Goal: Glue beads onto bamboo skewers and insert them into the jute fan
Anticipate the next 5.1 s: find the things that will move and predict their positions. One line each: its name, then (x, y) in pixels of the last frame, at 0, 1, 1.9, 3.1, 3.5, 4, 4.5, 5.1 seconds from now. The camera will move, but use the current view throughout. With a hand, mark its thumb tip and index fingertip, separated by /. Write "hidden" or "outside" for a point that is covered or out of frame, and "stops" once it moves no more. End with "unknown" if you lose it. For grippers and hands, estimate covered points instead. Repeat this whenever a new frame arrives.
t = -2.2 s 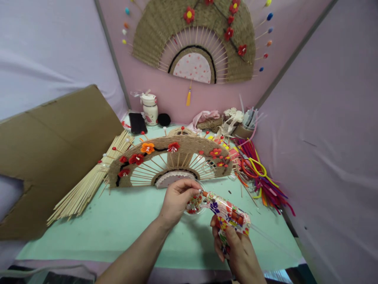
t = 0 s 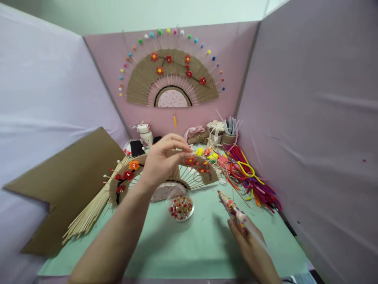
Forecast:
floral-patterned hot glue gun: (234, 213) (228, 219) stops
small white bead: (193, 153) (201, 148) (199, 149) hidden (199, 146) (202, 150) (201, 149) (199, 148)
left hand: (194, 153)/(192, 154) (200, 147)/(200, 148) (200, 148)/(200, 148) (199, 145)/(200, 147) (202, 143)/(202, 144) (189, 174)/(191, 173) (190, 180)/(192, 179) (187, 180)/(190, 180)
right hand: (229, 219)/(228, 219) (208, 178)/(207, 171) (200, 155)/(196, 153) (201, 149)/(198, 150) stops

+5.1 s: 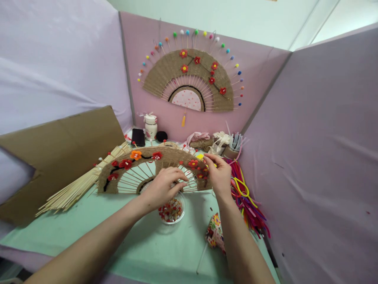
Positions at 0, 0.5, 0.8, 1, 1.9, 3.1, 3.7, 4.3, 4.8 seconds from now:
left hand: (186, 183)/(188, 184) (174, 178)/(176, 182) (165, 179)/(167, 180) (158, 181)/(163, 179) (150, 182)/(144, 170) (151, 185)/(148, 173) stops

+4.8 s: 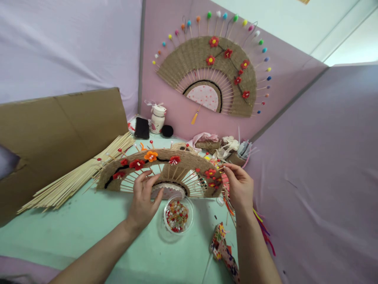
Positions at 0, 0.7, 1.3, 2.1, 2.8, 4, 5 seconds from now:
left hand: (159, 187)/(159, 175) (160, 188)/(160, 175) (159, 187)/(159, 175) (160, 187)/(159, 175) (159, 188)/(159, 176) (153, 208)/(155, 196) (177, 206)/(177, 206)
right hand: (224, 167)/(223, 165) (225, 167)/(223, 165) (224, 167)/(223, 166) (224, 167)/(223, 166) (226, 167)/(224, 165) (251, 252)/(246, 244) (240, 252)/(235, 245)

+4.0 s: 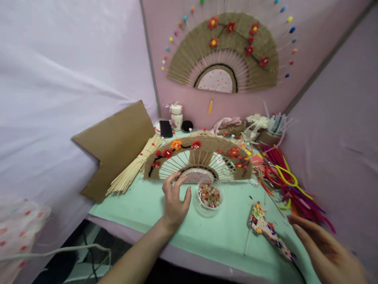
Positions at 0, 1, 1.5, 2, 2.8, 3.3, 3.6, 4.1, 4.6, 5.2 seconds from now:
floral-patterned hot glue gun: (262, 223) (262, 223) (262, 223) (262, 223) (289, 218) (253, 204) (244, 203) (243, 204) (241, 202) (239, 203)
small red bead: hidden hidden hidden hidden (221, 176) (215, 176) stops
left hand: (186, 187)/(185, 177) (207, 187)/(208, 188) unknown
right hand: (294, 224)/(288, 219) (281, 225)/(276, 220) (283, 226)/(277, 220) (281, 231)/(276, 224) (283, 221)/(271, 214) (246, 210)/(236, 217) (238, 209)/(230, 216) (237, 209)/(229, 217) (235, 206)/(228, 216) (232, 209)/(226, 221)

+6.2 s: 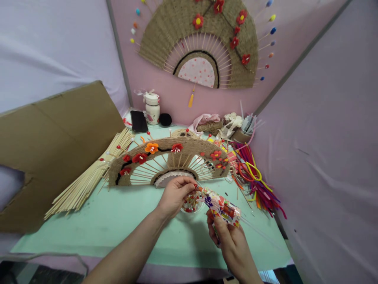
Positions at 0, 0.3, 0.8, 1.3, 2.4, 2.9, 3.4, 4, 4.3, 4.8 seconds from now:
floral-patterned hot glue gun: (221, 207) (221, 208) (222, 207) (222, 208) (223, 209) (222, 209) (243, 211) (226, 212) (229, 214) (229, 214)
small red bead: (196, 185) (196, 187) (196, 187) (196, 187) (197, 187) (196, 187) (197, 182) (274, 131) (254, 137) (234, 144)
left hand: (199, 185)/(195, 186) (199, 186)/(195, 185) (200, 186)/(195, 186) (200, 187)/(196, 186) (199, 187)/(196, 187) (199, 186)/(195, 186) (201, 182)/(196, 181) (276, 131)/(269, 130) (251, 139)/(252, 138) (232, 144)/(235, 144)
right hand: (215, 214)/(211, 231) (215, 214)/(212, 232) (215, 214)/(209, 229) (215, 215)/(210, 229) (216, 215)/(212, 231) (215, 215)/(211, 229) (234, 219)/(230, 217) (233, 224)/(231, 204) (249, 182)/(248, 171) (223, 157)/(223, 151)

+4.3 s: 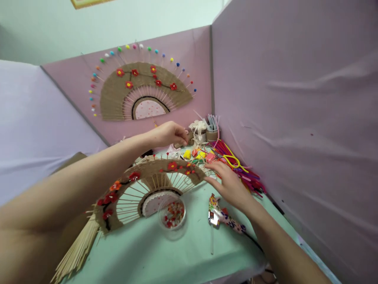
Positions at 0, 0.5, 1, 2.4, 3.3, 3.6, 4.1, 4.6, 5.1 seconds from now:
small red bead: (187, 143) (187, 152) (187, 154) (188, 153) (186, 153) (187, 154) stops
left hand: (186, 145)/(186, 144) (186, 153)/(188, 151) (186, 154)/(188, 153) (185, 151)/(188, 153) (160, 199)/(164, 197) (157, 200)/(160, 199) stops
right hand: (206, 178)/(203, 169) (187, 165)/(186, 160) (187, 165)/(185, 162) (187, 161)/(187, 154) (190, 155)/(186, 154) (189, 155)/(186, 155) stops

